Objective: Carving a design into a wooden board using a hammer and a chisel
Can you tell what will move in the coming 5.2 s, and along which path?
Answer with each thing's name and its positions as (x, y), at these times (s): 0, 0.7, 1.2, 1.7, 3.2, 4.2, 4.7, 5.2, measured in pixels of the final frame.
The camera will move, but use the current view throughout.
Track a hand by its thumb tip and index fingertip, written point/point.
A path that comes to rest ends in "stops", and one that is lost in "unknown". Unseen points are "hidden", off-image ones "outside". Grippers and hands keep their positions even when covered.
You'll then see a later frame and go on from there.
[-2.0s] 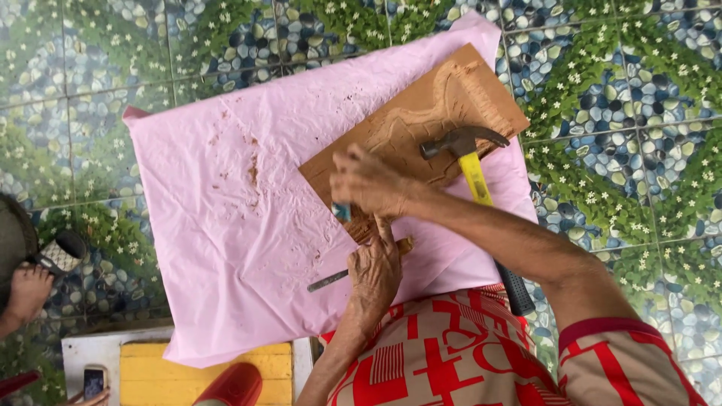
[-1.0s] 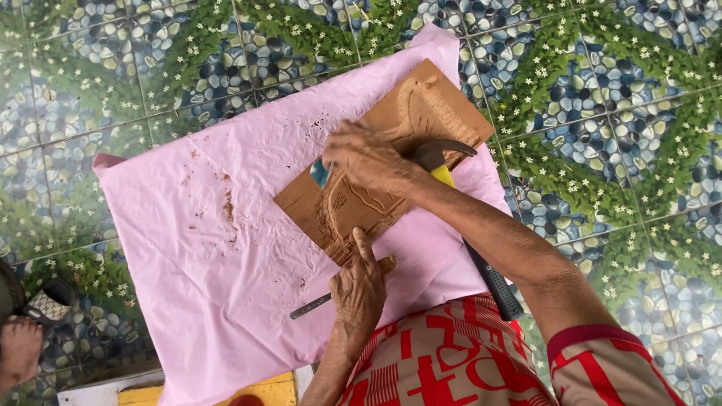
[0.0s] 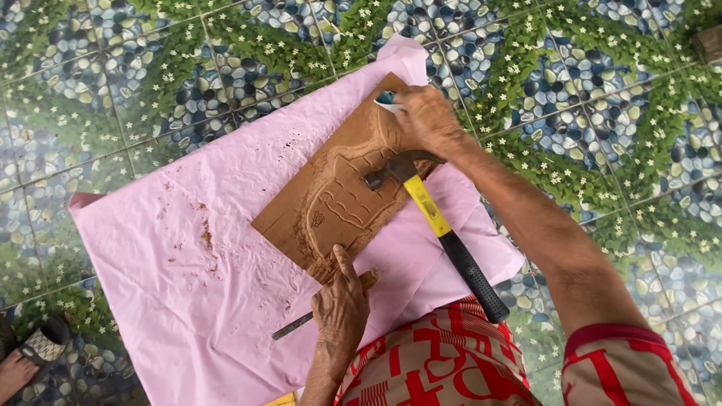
chisel with wooden handle: (322, 310) (324, 307) (323, 308) (324, 309) (320, 336) (322, 343) (313, 350) (298, 352)
folded teal sandpaper piece: (388, 101) (406, 124) (365, 121) (352, 151) (353, 237) (238, 216) (246, 213) (246, 213)
left hand: (366, 280)/(335, 248) (367, 278)/(335, 247) (361, 279)/(335, 246) (365, 277)/(336, 246) (364, 305)/(335, 273) (364, 313)/(341, 285) (354, 316)/(328, 286) (336, 323)/(310, 284)
right hand: (396, 108)/(394, 100) (420, 125)/(420, 130) (384, 124)/(377, 114) (363, 146)/(365, 150) (372, 228)/(362, 229) (264, 203)/(252, 210) (329, 349)/(338, 349) (445, 219)/(445, 194)

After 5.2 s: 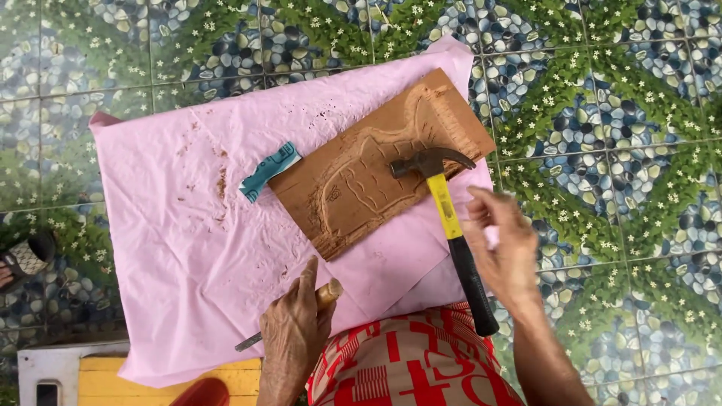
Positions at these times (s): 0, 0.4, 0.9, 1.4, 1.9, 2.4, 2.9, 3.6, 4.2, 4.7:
claw hammer with yellow and black handle: (450, 223) (452, 222) (476, 220) (506, 249) (438, 258) (432, 241) (441, 255) stops
chisel with wooden handle: (289, 319) (325, 313) (264, 304) (259, 300) (390, 266) (388, 255) (386, 243) (387, 243) (342, 199) (350, 210)
left hand: (331, 300)/(314, 256) (362, 292)/(352, 259) (285, 290)/(269, 260) (233, 319)/(247, 282) (432, 267)/(419, 262) (441, 239)/(420, 252) (430, 227)/(410, 237) (427, 230)/(410, 233) (378, 187)/(356, 206) (382, 197)/(344, 216)
right hand: (466, 222)/(473, 197) (444, 237)/(464, 226) (463, 241)/(463, 232) (492, 251)/(491, 250) (441, 271)/(442, 269) (433, 262)/(436, 263) (431, 264)/(430, 264) stops

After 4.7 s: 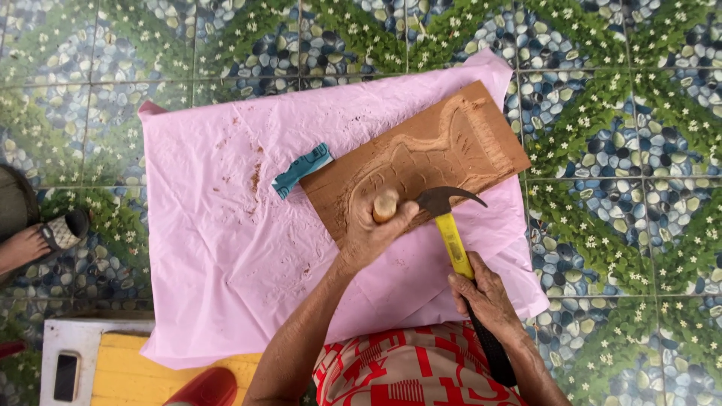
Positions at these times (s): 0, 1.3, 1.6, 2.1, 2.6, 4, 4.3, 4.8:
claw hammer with yellow and black handle: (460, 265) (505, 310) (510, 313) (532, 321) (516, 308) (497, 293) (493, 293) (490, 292)
chisel with wooden handle: (381, 212) (403, 242) (410, 245) (408, 245) (367, 223) (353, 217) (353, 220) (356, 222)
left hand: (414, 202)/(375, 217) (425, 235)/(416, 241) (437, 225)/(421, 244) (433, 221)/(421, 246) (399, 209)/(390, 217) (383, 197)/(364, 218) (385, 201)/(365, 225) (387, 202)/(366, 227)
right hand: (450, 273)/(454, 274) (489, 327)/(503, 317) (494, 327)/(503, 315) (506, 324)/(514, 306) (498, 315)/(495, 300) (480, 300)/(478, 285) (476, 301)/(474, 285) (475, 301)/(473, 282)

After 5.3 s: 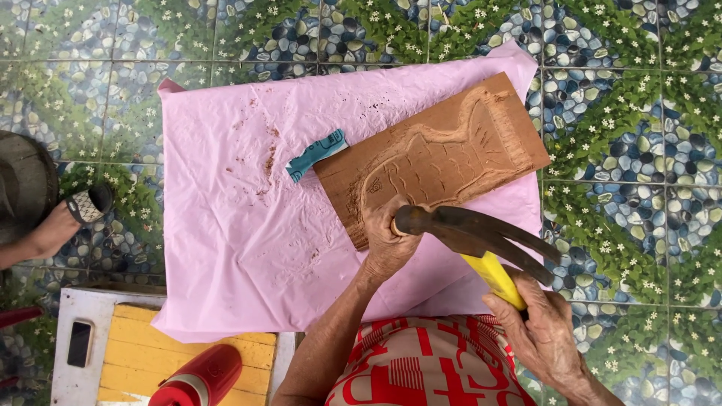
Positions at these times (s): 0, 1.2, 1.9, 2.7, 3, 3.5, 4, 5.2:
claw hammer with yellow and black handle: (505, 290) (523, 292) (479, 282) (458, 244) (458, 240) (469, 263) (517, 264) (557, 305)
chisel with wooden handle: (395, 227) (387, 230) (328, 233) (442, 260) (433, 252) (432, 246) (430, 234) (431, 229)
left hand: (428, 215)/(422, 218) (415, 208)/(398, 229) (355, 208)/(346, 230) (486, 255)/(468, 262) (476, 235)/(459, 246) (472, 228)/(456, 243) (467, 219)/(444, 231) (462, 216)/(448, 227)
right hand: (490, 302)/(505, 296) (507, 309)/(501, 290) (484, 284)/(465, 284) (462, 278)/(465, 298) (461, 271)/(463, 286) (460, 273)/(460, 280) (507, 277)/(499, 261) (532, 313)/(527, 301)

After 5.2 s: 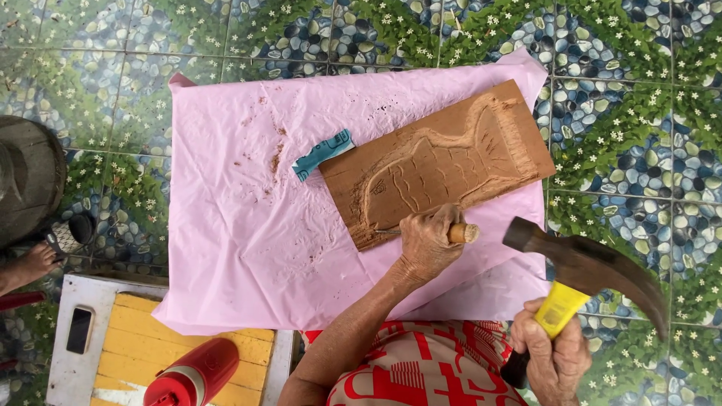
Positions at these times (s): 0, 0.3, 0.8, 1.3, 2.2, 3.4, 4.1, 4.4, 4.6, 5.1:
claw hammer with yellow and black handle: (555, 314) (562, 311) (553, 302) (511, 299) (499, 291) (523, 268) (529, 265) (509, 254) (521, 257) (545, 247)
chisel with wooden handle: (432, 232) (432, 232) (430, 230) (373, 191) (370, 211) (377, 213) (382, 214) (384, 219) (387, 217) (360, 202)
left hand: (464, 221)/(450, 230) (467, 225)/(449, 232) (458, 212)/(445, 224) (408, 177)/(380, 197) (403, 197)/(385, 210) (408, 213)/(391, 217) (413, 215)/(407, 194) (412, 215)/(414, 201) (414, 217)/(403, 216) (396, 201)/(379, 203)
right hand: (530, 320)/(525, 309) (536, 320)/(533, 309) (533, 311)/(527, 302) (501, 310)/(494, 299) (490, 303)/(484, 291) (510, 286)/(508, 258) (512, 285)/(521, 271) (505, 276)/(501, 251) (509, 273)/(506, 248) (530, 274)/(524, 243)

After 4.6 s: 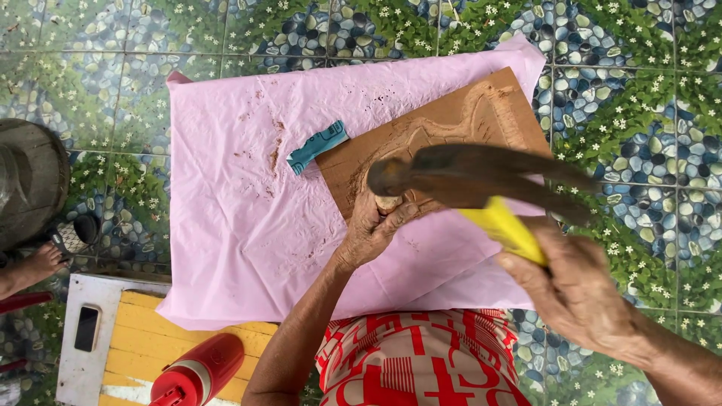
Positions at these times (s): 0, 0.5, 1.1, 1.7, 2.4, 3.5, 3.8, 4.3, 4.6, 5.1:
claw hammer with yellow and black handle: (519, 240) (543, 230) (521, 238) (524, 237) (524, 232) (540, 237) (539, 239) (530, 243) stops
chisel with wooden handle: (385, 205) (357, 190) (371, 196) (382, 199) (385, 202) (434, 233) (428, 229) (425, 225) (427, 226) (421, 221)
left hand: (412, 204)/(401, 204) (393, 189)/(376, 191) (406, 196)/(389, 197) (421, 193)/(416, 175) (414, 194)/(408, 186) (471, 220)/(460, 226) (460, 217)/(449, 222) (457, 212)/(442, 223) (458, 209)/(443, 222) (449, 213)/(440, 219)
right hand: (507, 257)/(504, 233) (528, 256)/(522, 227) (510, 260)/(505, 236) (513, 259)/(522, 250) (517, 259)/(509, 232) (532, 256)/(518, 241) (530, 257)/(515, 243) (523, 261)/(507, 246) stops

